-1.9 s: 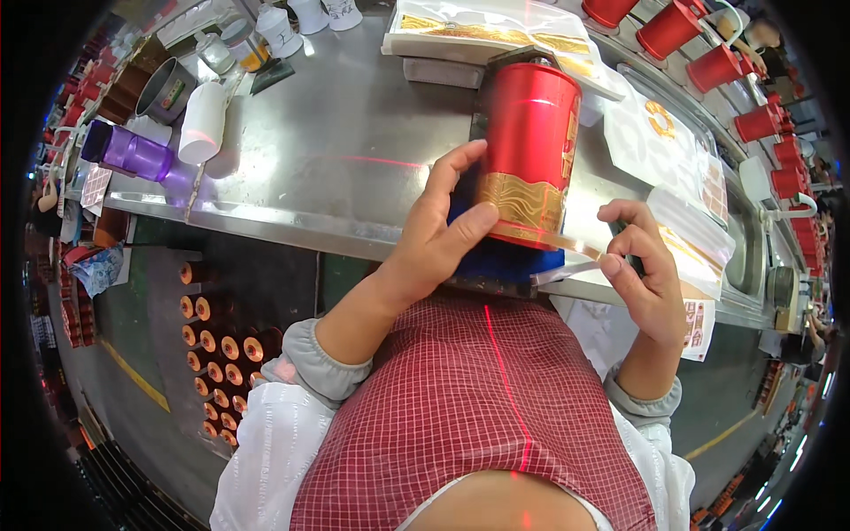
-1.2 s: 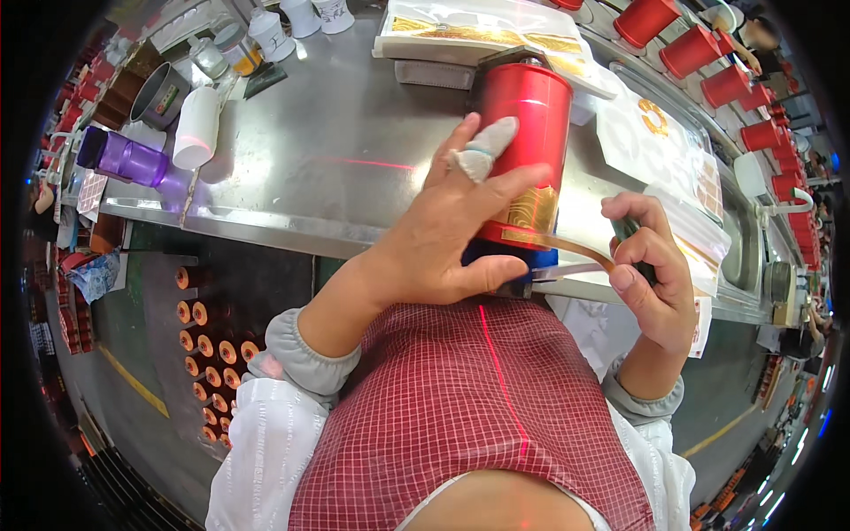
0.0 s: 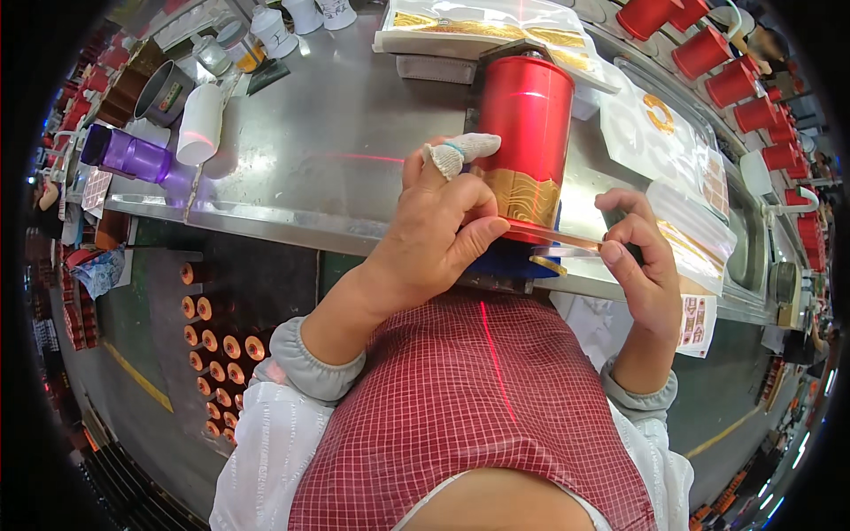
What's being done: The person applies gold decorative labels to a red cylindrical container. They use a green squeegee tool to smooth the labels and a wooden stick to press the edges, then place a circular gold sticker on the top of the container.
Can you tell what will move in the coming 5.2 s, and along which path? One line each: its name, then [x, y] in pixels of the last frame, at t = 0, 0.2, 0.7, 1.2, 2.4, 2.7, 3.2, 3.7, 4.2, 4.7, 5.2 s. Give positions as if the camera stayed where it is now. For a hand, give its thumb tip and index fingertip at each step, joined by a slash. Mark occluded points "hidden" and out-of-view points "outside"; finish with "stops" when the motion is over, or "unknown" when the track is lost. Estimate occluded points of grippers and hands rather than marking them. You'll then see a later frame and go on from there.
thin gold strip label: [551, 236] [550, 236] [547, 235] [544, 236] [551, 239] [549, 238] [546, 238] [549, 237] [565, 244] [575, 247] [564, 240]
green squeegee: [632, 250] [631, 250] [623, 249] [619, 246] [621, 248] [622, 247] [620, 246] [606, 256] hidden hidden hidden
left hand: [505, 225]/[484, 213] [498, 223]/[477, 214] [497, 221]/[479, 213] [464, 232]/[460, 224] [512, 219]/[470, 154] [499, 215]/[467, 149] [501, 213]/[468, 150] [483, 248]/[485, 231] [486, 264]/[516, 260] [492, 267]/[519, 272] [479, 255]/[495, 262]
right hand: [601, 251]/[610, 254] [599, 247]/[607, 253] [594, 248]/[601, 253] [592, 247]/[599, 253] [593, 251]/[600, 255] [596, 248]/[602, 254] [593, 249]/[598, 253] [603, 250]/[599, 260] [615, 266]/[617, 270] [630, 267]/[631, 277] [616, 260]/[619, 270]

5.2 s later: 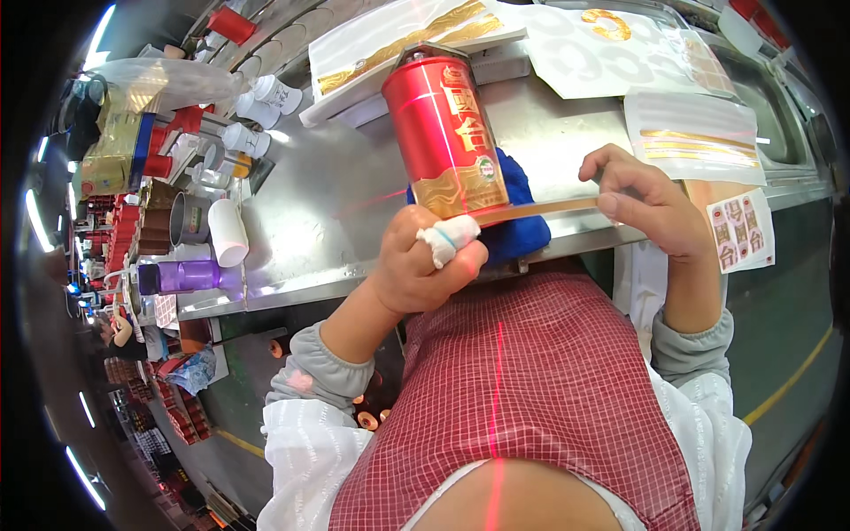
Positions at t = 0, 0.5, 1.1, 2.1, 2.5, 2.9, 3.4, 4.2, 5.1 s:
thin gold strip label: [535, 208] [526, 209] [522, 210] [516, 212] [505, 214] [519, 211] [509, 215] [515, 214] [492, 219]
left hand: [465, 254]/[474, 256] [460, 255]/[470, 256] [457, 262]/[471, 260] [455, 261]/[467, 260] [451, 256]/[466, 257] [462, 251]/[487, 248] [454, 262]/[470, 260] [462, 255]/[479, 259] [451, 265]/[465, 264]
right hand: [601, 204]/[614, 211] [590, 200]/[601, 208] [577, 198]/[588, 206] [563, 200]/[571, 210] [552, 202]/[565, 210] [560, 207]/[577, 211] [562, 200]/[574, 207] [560, 206]/[571, 213] [530, 210]/[550, 215]

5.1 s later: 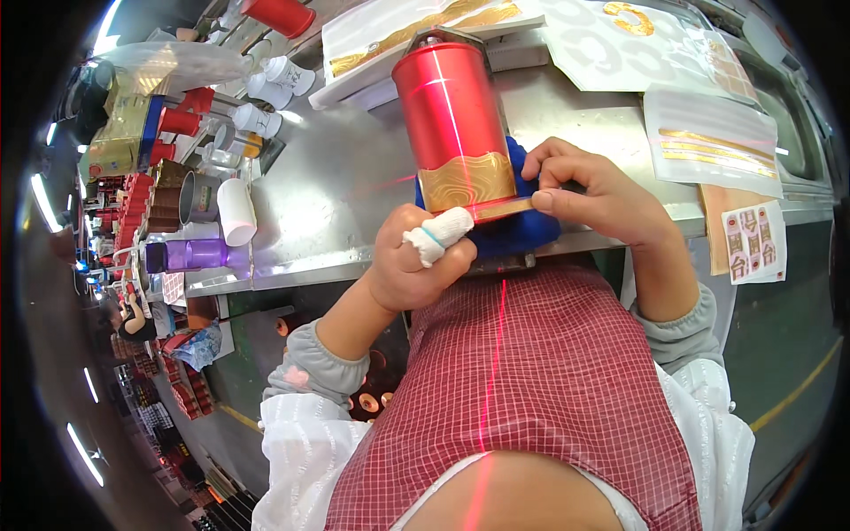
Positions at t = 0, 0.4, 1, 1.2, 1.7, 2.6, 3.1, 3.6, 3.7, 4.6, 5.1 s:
thin gold strip label: [501, 210] [511, 207] [499, 210] [494, 212] [494, 214] [492, 212] [485, 214] [495, 211] [491, 211] [474, 209] [467, 212]
green squeegee: hidden hidden hidden hidden [569, 159] [559, 234] [557, 229] [556, 229] [559, 227] [525, 190] [520, 197]
left hand: [457, 254]/[471, 254] [481, 245]/[490, 254] [475, 240]/[478, 223] [479, 217]/[443, 162] [470, 207]/[439, 154] [466, 204]/[434, 152] [462, 204]/[425, 142] [478, 201]/[423, 139] [465, 206]/[416, 148] [481, 220]/[437, 159] [484, 219]/[423, 153]
right hand: [540, 204]/[560, 210] [538, 206]/[556, 210] [518, 224]/[539, 204] [515, 221]/[538, 202] [540, 210]/[542, 176] [566, 222]/[546, 186] [565, 213]/[545, 177] [564, 213]/[545, 178] [567, 210]/[549, 174] [521, 176]/[525, 140] [515, 177]/[521, 145]

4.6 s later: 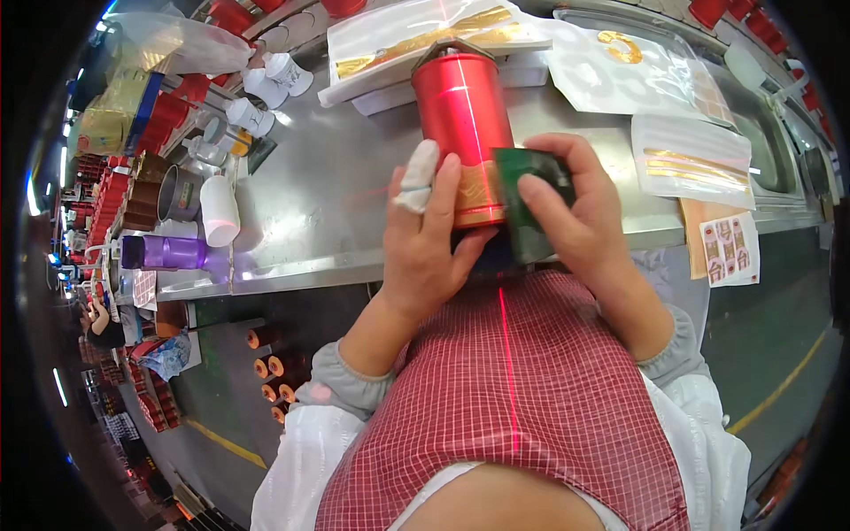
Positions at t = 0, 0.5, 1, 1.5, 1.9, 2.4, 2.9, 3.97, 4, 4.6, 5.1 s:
red bottle with gold labels: [465, 138] [461, 140] [462, 140] [462, 143] [463, 141] [461, 142] [459, 149] [462, 171] [468, 167] [467, 144] [471, 146]
thin gold strip label: [479, 216] [470, 220] [467, 222] [472, 225] [470, 224] [465, 227] [473, 234] [479, 260] [482, 256] [494, 230] [492, 233]
green squeegee: [530, 199] [523, 206] [526, 206] [518, 211] [526, 211] [525, 215] [630, 162] hidden hidden [552, 106] [542, 114]
left hand: [483, 228]/[448, 166] [486, 228]/[431, 160] [457, 236]/[421, 190] [483, 227]/[449, 165] [480, 228]/[436, 163] [472, 241]/[419, 176] [470, 237]/[406, 171] [485, 263]/[407, 181] [488, 260]/[411, 179] [499, 238]/[467, 162] [488, 246]/[464, 153]
right hand: [528, 186]/[531, 153] [520, 187]/[525, 158] [520, 192]/[524, 163] [517, 194]/[519, 161] [521, 196]/[522, 165] [523, 201]/[522, 170] [634, 172]/[622, 142] [663, 29]/[667, 26] [655, 27]/[660, 25] [500, 116]/[508, 109] [491, 129]/[504, 120]

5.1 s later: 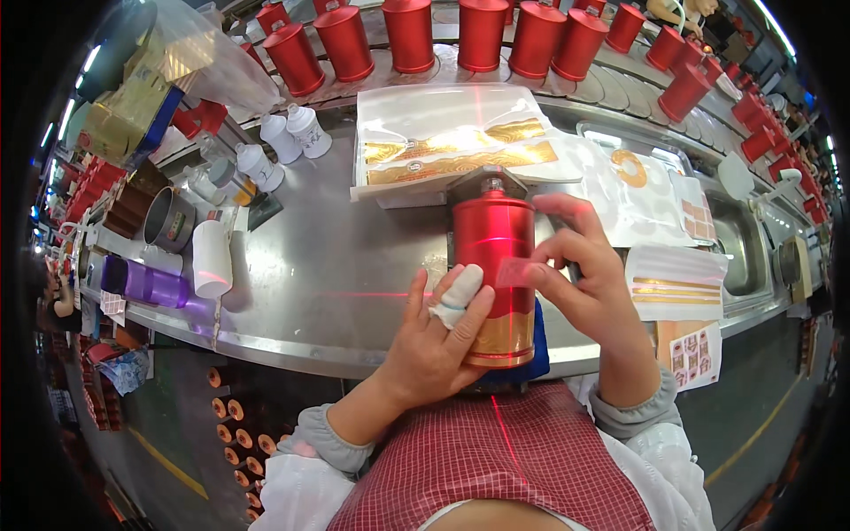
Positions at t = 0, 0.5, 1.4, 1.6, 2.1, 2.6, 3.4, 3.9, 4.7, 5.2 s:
thin gold strip label: [501, 360] [492, 359] [494, 362] [494, 363] [492, 362] [493, 362] [492, 363] [493, 360] [494, 358] [507, 343]
green squeegee: [571, 271] [545, 246] [540, 243] [543, 244] [539, 244] [539, 245] [540, 243] [562, 247] [598, 255] hidden
square gold sticker: [515, 272] [504, 251] [496, 257] [498, 259] [494, 259] [496, 258] [495, 258] [493, 257] [510, 246] [521, 238]
left hand: [492, 364]/[492, 289] [493, 251]/[451, 200] [486, 250]/[445, 200] [489, 251]/[449, 203] [481, 245]/[450, 203] [486, 243]/[450, 201] [481, 247]/[451, 204] [433, 236]/[440, 207] [529, 298]/[533, 246] [470, 167]/[504, 182]
right hand: [524, 278]/[535, 268] [511, 252]/[523, 239] [507, 260]/[528, 235] [506, 260]/[527, 236] [506, 257]/[528, 233] [508, 254]/[527, 234] [512, 251]/[533, 223] [508, 284]/[512, 274] [598, 259]/[595, 236] [531, 335]/[547, 279]

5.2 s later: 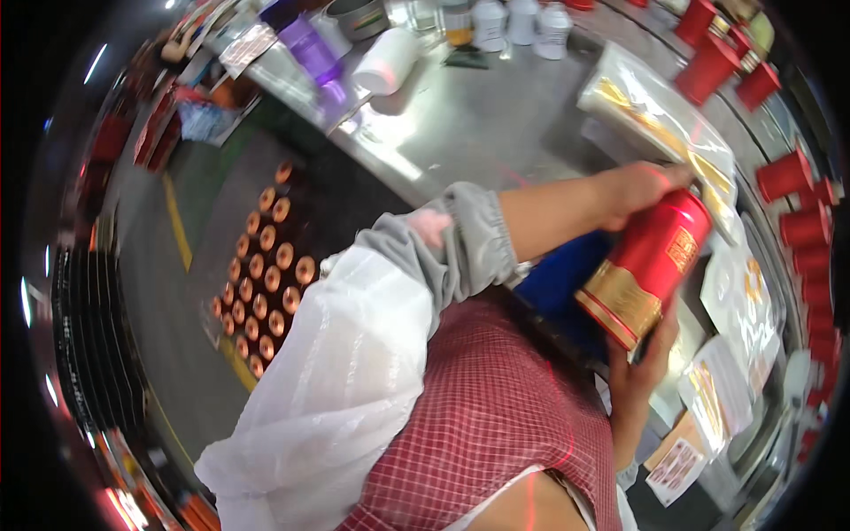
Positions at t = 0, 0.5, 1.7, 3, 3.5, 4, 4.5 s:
plain red bottle: hidden hidden [753, 118] [587, 142] [564, 156] [550, 169] [527, 180]
right hand: [620, 332]/[674, 296] [472, 264]/[412, 240] [741, 96]/[736, 79] [654, 106]/[646, 100] [579, 192]/[621, 122] [698, 244]/[705, 199] [746, 304]/[750, 295]

